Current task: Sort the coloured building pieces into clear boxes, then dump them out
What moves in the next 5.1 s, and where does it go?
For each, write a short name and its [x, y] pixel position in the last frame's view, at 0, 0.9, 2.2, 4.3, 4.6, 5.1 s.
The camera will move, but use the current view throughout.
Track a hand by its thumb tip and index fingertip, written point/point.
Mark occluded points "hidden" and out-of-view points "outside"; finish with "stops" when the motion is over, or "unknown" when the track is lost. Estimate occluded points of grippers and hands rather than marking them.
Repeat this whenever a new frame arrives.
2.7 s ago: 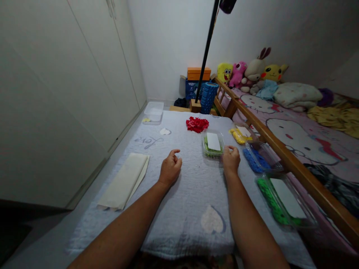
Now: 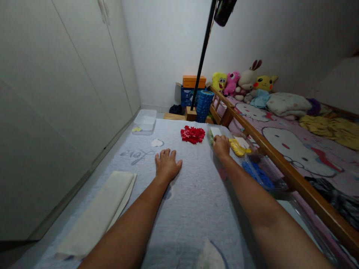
clear box of light green pieces: [215, 134] [218, 128] hidden [228, 128] stops
pile of red building pieces: [192, 134] [192, 134] [192, 134] hidden [191, 151] [194, 159]
left hand: [180, 160]/[176, 152] [179, 160]/[175, 152] [179, 160]/[175, 152] [172, 154]/[171, 151] stops
right hand: [214, 142]/[213, 141] [213, 136]/[210, 134] unknown

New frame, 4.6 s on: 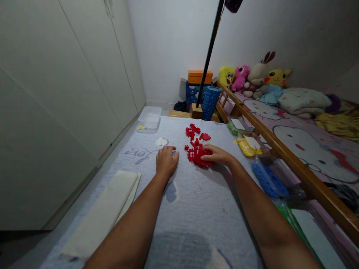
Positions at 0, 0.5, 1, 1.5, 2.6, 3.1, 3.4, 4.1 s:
pile of red building pieces: [197, 152] [200, 159] [198, 160] [201, 162] hidden [199, 164] stops
left hand: [176, 152]/[176, 149] [177, 153]/[176, 150] [176, 153]/[176, 150] [176, 152]/[176, 150] [176, 152]/[177, 150] [176, 152]/[177, 151] [177, 153]/[177, 152] [161, 137]/[161, 131]
right hand: [200, 158]/[202, 157] [189, 135]/[192, 127] [189, 138]/[191, 132] [192, 154]/[190, 152] unknown

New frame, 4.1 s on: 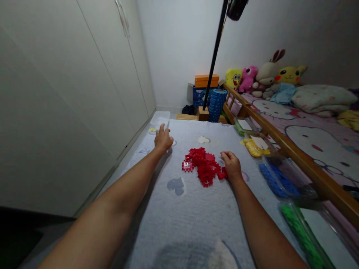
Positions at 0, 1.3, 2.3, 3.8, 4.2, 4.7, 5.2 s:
pile of red building pieces: [204, 165] [204, 165] [210, 167] [206, 175] [203, 176] [206, 180] [213, 182]
clear plastic box: [160, 122] [178, 146] [178, 148] [179, 147] [179, 148] [177, 155] [176, 159]
clear plastic lid: [160, 118] [178, 140] [178, 141] [179, 140] [178, 141] [176, 148] [175, 152]
left hand: [169, 138]/[170, 132] [179, 173]/[182, 160] [201, 164]/[199, 158] [181, 157]/[181, 149] [175, 155]/[178, 152] [175, 165]/[177, 164] [173, 167]/[173, 163]
right hand: [222, 153]/[220, 155] [216, 157]/[214, 158] [220, 155]/[217, 156] [216, 154]/[212, 152] [195, 160]/[196, 153] [184, 180]/[187, 169] [191, 185]/[192, 173]

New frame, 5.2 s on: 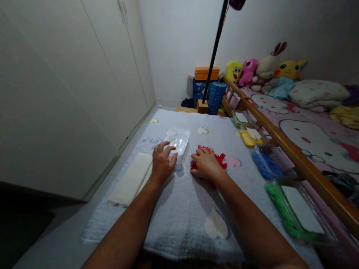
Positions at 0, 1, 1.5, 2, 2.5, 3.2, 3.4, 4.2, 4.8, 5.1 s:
pile of red building pieces: [210, 162] [199, 169] stops
clear plastic box: [177, 146] [178, 155] [179, 158] [179, 158] [179, 158] [178, 158] [178, 158] [176, 156] [177, 157] [177, 159]
clear plastic lid: [177, 140] [178, 146] [179, 148] [179, 148] [179, 148] [178, 144] [178, 148] [176, 145] [176, 145] [183, 142]
left hand: [175, 153]/[175, 149] [170, 152]/[167, 146] [169, 153]/[169, 148] [170, 153]/[168, 148] [170, 153]/[169, 147] [167, 152]/[166, 144] [167, 149]/[167, 145] [166, 149]/[168, 148] stops
right hand: [191, 169]/[192, 159] [188, 148]/[189, 142] [190, 138]/[190, 136] [187, 144]/[190, 129] [186, 144]/[187, 135] [188, 145]/[190, 136] [189, 143]/[190, 137] [186, 153]/[188, 147] [187, 154]/[190, 149] [194, 150]/[197, 147]

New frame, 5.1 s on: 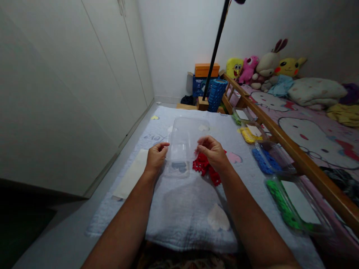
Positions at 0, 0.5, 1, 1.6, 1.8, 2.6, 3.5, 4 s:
clear plastic lid: [190, 137] [204, 133] [194, 129] [189, 127] stops
red building piece: hidden hidden hidden hidden hidden hidden [191, 151] [185, 159]
right hand: [197, 146]/[199, 143] [212, 129]/[215, 127] [200, 128]/[203, 125] unknown

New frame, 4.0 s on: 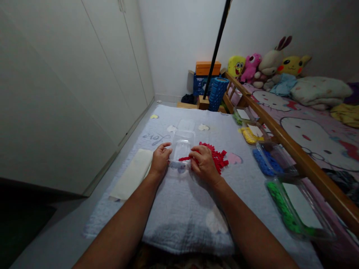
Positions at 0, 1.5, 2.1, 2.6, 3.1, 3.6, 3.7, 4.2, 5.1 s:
red building piece: hidden [205, 156] [187, 155] [184, 160] [184, 160] [184, 160] [184, 160] hidden hidden
red building piece: hidden hidden hidden hidden hidden [201, 154] [201, 154] [187, 158] [184, 159]
right hand: [192, 159]/[187, 158] [210, 156]/[209, 155] [192, 158]/[187, 159] [190, 162]/[186, 163] [207, 155]/[205, 151] [203, 156]/[203, 155] [204, 155]/[205, 155] [194, 156]/[192, 158] [191, 160]/[188, 162]

